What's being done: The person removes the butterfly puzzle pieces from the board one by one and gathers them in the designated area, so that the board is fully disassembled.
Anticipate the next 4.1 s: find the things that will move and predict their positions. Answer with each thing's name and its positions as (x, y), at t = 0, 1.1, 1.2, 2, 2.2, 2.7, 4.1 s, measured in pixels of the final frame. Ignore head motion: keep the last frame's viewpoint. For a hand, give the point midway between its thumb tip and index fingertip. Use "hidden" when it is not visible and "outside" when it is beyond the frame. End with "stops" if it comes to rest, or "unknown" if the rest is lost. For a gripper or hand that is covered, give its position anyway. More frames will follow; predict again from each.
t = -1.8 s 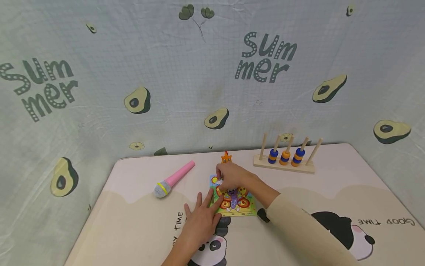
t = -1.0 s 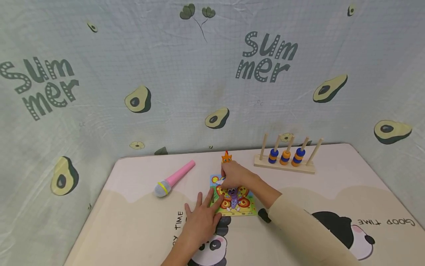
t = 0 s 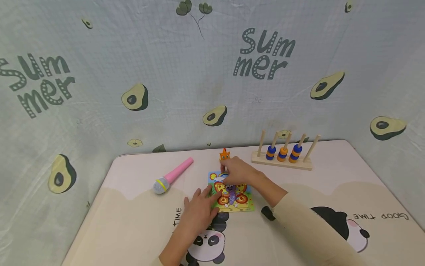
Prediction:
right hand: (220, 179) (218, 181) (218, 180) (238, 177) (239, 180) stops

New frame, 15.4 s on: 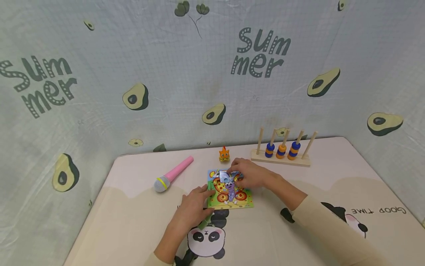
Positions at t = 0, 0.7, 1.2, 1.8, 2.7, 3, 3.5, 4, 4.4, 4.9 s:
cloud and wing puzzle piece: (238, 175) (240, 174) (251, 173) (275, 175) (281, 174) stops
right hand: (228, 179) (233, 177) (245, 174) (268, 176) (275, 175) (275, 175) (258, 173) (230, 176) (224, 178) (224, 178)

